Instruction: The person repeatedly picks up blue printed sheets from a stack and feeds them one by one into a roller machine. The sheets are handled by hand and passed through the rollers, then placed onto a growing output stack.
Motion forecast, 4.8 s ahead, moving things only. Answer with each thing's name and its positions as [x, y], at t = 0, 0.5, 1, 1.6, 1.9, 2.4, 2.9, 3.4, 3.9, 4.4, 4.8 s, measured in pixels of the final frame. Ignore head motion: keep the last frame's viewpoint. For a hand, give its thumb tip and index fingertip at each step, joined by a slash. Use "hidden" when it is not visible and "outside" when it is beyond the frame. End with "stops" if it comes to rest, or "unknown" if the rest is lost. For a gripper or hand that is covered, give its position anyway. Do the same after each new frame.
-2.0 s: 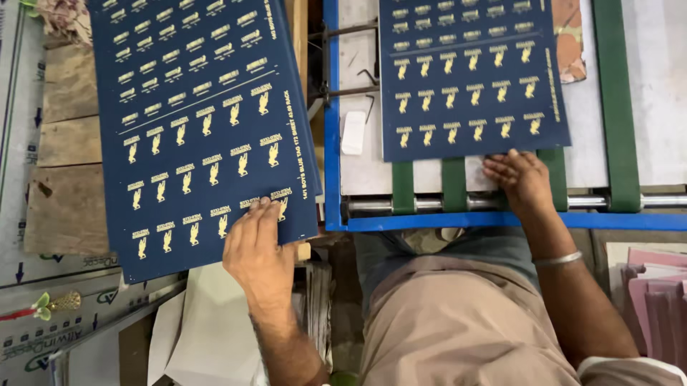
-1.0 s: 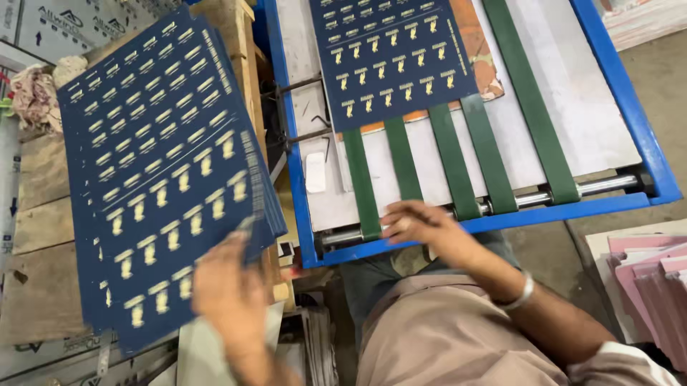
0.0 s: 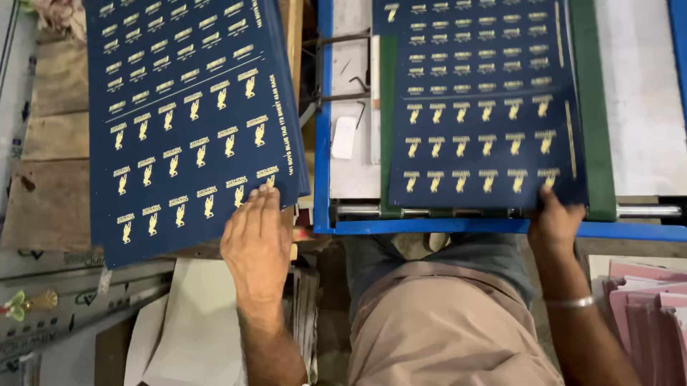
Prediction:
blue printed sheet: [483, 96] [443, 96] [423, 49] [423, 49] [423, 49] [423, 49] [423, 49] hidden hidden hidden hidden
blue printed sheet: [188, 91] [184, 108] [178, 101] [241, 104] [301, 98] [461, 88] [452, 126] [458, 97] outside stops
blue printed sheet: hidden hidden hidden [105, 121] [105, 121] [160, 98] [184, 89] [190, 98] [189, 101] [339, 93] [439, 94]
left hand: [279, 211]/[272, 191] [284, 220]/[271, 192] [277, 228]/[273, 196] [388, 228]/[386, 189] [355, 231]/[327, 194] [277, 204]/[270, 185] [285, 223]/[269, 189] [277, 215]/[270, 195] [264, 237]/[265, 200] [402, 249]/[397, 211] [313, 186]/[289, 150]
right hand: [544, 188]/[565, 177] [519, 186]/[537, 170] [506, 165]/[498, 163] [415, 216]/[397, 196] [475, 178]/[478, 164] [548, 178]/[558, 165] [534, 231]/[540, 220] [529, 189]/[540, 181] [516, 188]/[507, 181] [431, 217]/[419, 203] [530, 186]/[533, 175]

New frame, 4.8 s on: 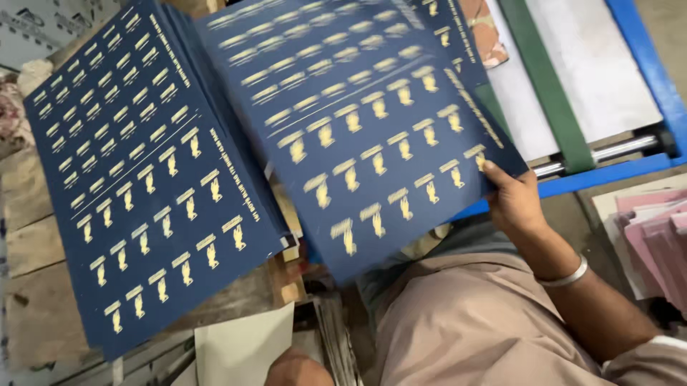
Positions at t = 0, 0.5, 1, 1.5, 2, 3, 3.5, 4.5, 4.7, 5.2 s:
blue printed sheet: [360, 113] [430, 115] [421, 127] [420, 126] [409, 92] [406, 23] [406, 23] [406, 23] [406, 23] hidden
blue printed sheet: [137, 172] [137, 172] [137, 172] [137, 172] [137, 172] [126, 182] [303, 112] [415, 124] [407, 111] [393, 81]
blue printed sheet: hidden hidden hidden hidden hidden hidden [112, 175] [119, 179] [121, 177] [125, 182]
left hand: [270, 228]/[238, 201] [314, 261]/[285, 228] [346, 296]/[314, 262] [344, 313]/[305, 278] [293, 315]/[244, 278] [192, 250]/[182, 248] [336, 259]/[298, 228] [258, 260]/[232, 232] [263, 261]/[232, 233] [259, 265]/[234, 239]
right hand: [488, 166]/[488, 154] [516, 187]/[516, 180] [516, 200]/[516, 191] [510, 195]/[510, 185] [488, 146]/[485, 145] [442, 170]/[427, 165] [434, 163]/[431, 154] [503, 195]/[512, 176] [493, 172]/[505, 153] [475, 170]/[467, 169]

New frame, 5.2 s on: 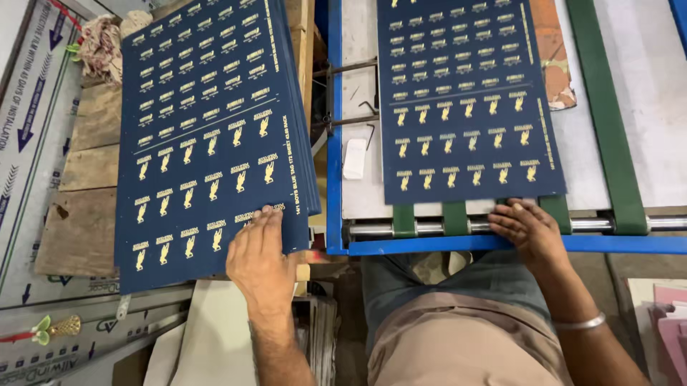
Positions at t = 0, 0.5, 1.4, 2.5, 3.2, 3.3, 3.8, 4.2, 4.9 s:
blue printed sheet: [466, 96] [465, 61] [465, 61] [465, 61] hidden hidden hidden hidden hidden
blue printed sheet: [206, 131] [208, 134] [395, 110] [433, 140] [413, 76] stops
blue printed sheet: hidden hidden [164, 141] [195, 130] [190, 140] [188, 139] [215, 139] [304, 120] [460, 138]
blue printed sheet: hidden hidden hidden hidden hidden hidden [122, 181] [122, 181] [197, 126]
left hand: [291, 241]/[276, 210] [293, 254]/[275, 215] [299, 217]/[268, 183] [285, 229]/[282, 216] [290, 249]/[286, 225] [290, 252]/[286, 226] [316, 250]/[311, 223] [381, 264]/[352, 224] [287, 234]/[281, 216]
right hand: [518, 205]/[509, 203] [491, 222]/[478, 215] [546, 180]/[556, 157] [553, 224]/[554, 216] [529, 202]/[522, 195] [521, 207]/[510, 202] [445, 234]/[425, 217] [474, 193]/[473, 181] [566, 231]/[571, 222]

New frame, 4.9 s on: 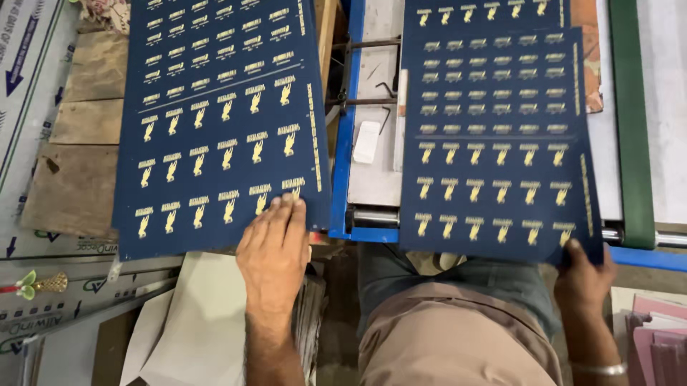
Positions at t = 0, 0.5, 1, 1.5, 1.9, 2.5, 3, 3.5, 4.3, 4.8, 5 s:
blue printed sheet: [496, 137] [491, 136] [495, 100] [503, 58] [503, 58] [503, 58] [503, 58] [503, 58] hidden hidden hidden
blue printed sheet: [217, 92] [226, 100] [223, 99] [226, 93] [289, 107] [472, 93] [501, 129] [510, 135] [513, 55] stops
blue printed sheet: hidden hidden hidden hidden [156, 110] [215, 83] [223, 95] [231, 97] [233, 97] [228, 101] [221, 108]
left hand: [300, 218]/[297, 200] [298, 229]/[299, 207] [305, 240]/[300, 210] [265, 233]/[263, 200] [390, 243]/[386, 211] [301, 224]/[283, 186] [285, 226]/[290, 199] [289, 234]/[289, 203] [289, 237]/[291, 208] [265, 233]/[266, 204] [265, 228]/[263, 207]
right hand: [572, 241]/[578, 233] [560, 240]/[564, 230] [548, 202]/[541, 205] [520, 220]/[508, 210] [432, 250]/[411, 215] [564, 193]/[574, 181] [573, 240]/[581, 229] [560, 250]/[567, 240] [549, 210]/[543, 202] [495, 219]/[483, 206] [458, 227]/[441, 213]

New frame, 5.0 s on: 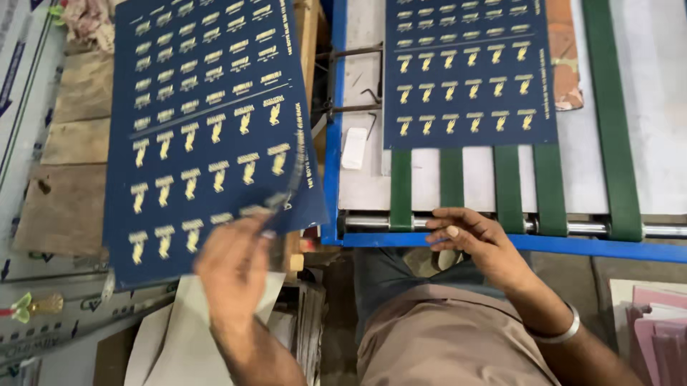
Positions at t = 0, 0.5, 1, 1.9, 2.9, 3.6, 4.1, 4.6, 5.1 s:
blue printed sheet: [206, 118] [304, 99] [484, 89] [478, 119] [489, 59] [489, 59] [489, 59] [489, 59] hidden
blue printed sheet: hidden [161, 122] [206, 102] [219, 113] [213, 113] [414, 109] [483, 133] [478, 132] [482, 97]
blue printed sheet: hidden hidden hidden hidden hidden [204, 93] [211, 100] [216, 101] [216, 105]
left hand: [257, 234]/[254, 213] [423, 269]/[415, 228] [294, 226]/[277, 193] [292, 237]/[284, 211] [256, 238]/[255, 204] [316, 223]/[291, 190] [296, 223]/[286, 198] [291, 229]/[288, 204] [286, 232]/[288, 208]
right hand: [450, 228]/[434, 214] [423, 224]/[402, 223] [558, 187]/[572, 176] [546, 214]/[555, 202] [477, 220]/[461, 205] [529, 192]/[538, 180] [559, 235]/[578, 223] [541, 245]/[554, 232] [533, 190]/[542, 180]

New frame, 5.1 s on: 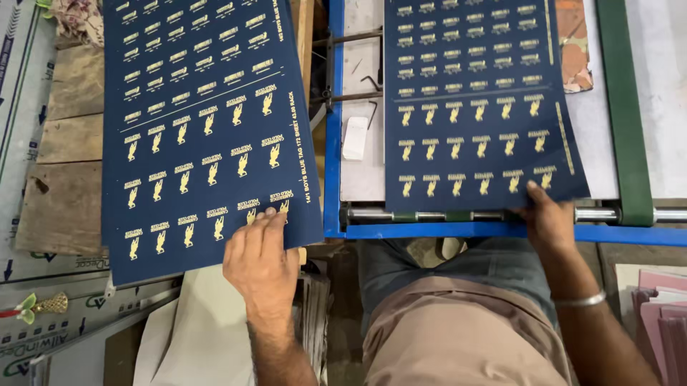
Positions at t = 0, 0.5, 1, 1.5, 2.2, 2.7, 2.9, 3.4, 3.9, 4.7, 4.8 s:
blue printed sheet: [477, 99] [456, 61] [456, 61] [456, 61] [456, 61] [456, 61] hidden hidden hidden hidden hidden
blue printed sheet: [202, 109] [202, 110] [219, 117] [305, 123] [469, 129] [467, 133] [464, 114] [444, 73] [444, 73] [444, 73] hidden
blue printed sheet: hidden hidden [107, 163] [107, 163] [194, 104] [197, 106] [199, 107] [199, 112] [240, 124] [450, 90] [485, 89]
blue printed sheet: hidden hidden hidden hidden hidden hidden hidden hidden [108, 134] [182, 96] [189, 97]
left hand: [280, 237]/[281, 213] [291, 244]/[284, 212] [317, 239]/[312, 210] [390, 265]/[370, 225] [282, 225]/[280, 200] [286, 234]/[282, 205] [287, 235]/[285, 207] [290, 242]/[285, 210] [375, 249]/[372, 215] [292, 216]/[271, 187] [290, 218]/[274, 190]
right hand: [531, 183]/[540, 172] [520, 196]/[508, 191] [468, 218]/[450, 205] [474, 194]/[473, 186] [572, 215]/[580, 204] [549, 227]/[555, 217] [548, 198]/[556, 188] [541, 190]/[536, 182] [451, 235]/[430, 225] [568, 175]/[582, 157] [585, 179]/[607, 168]

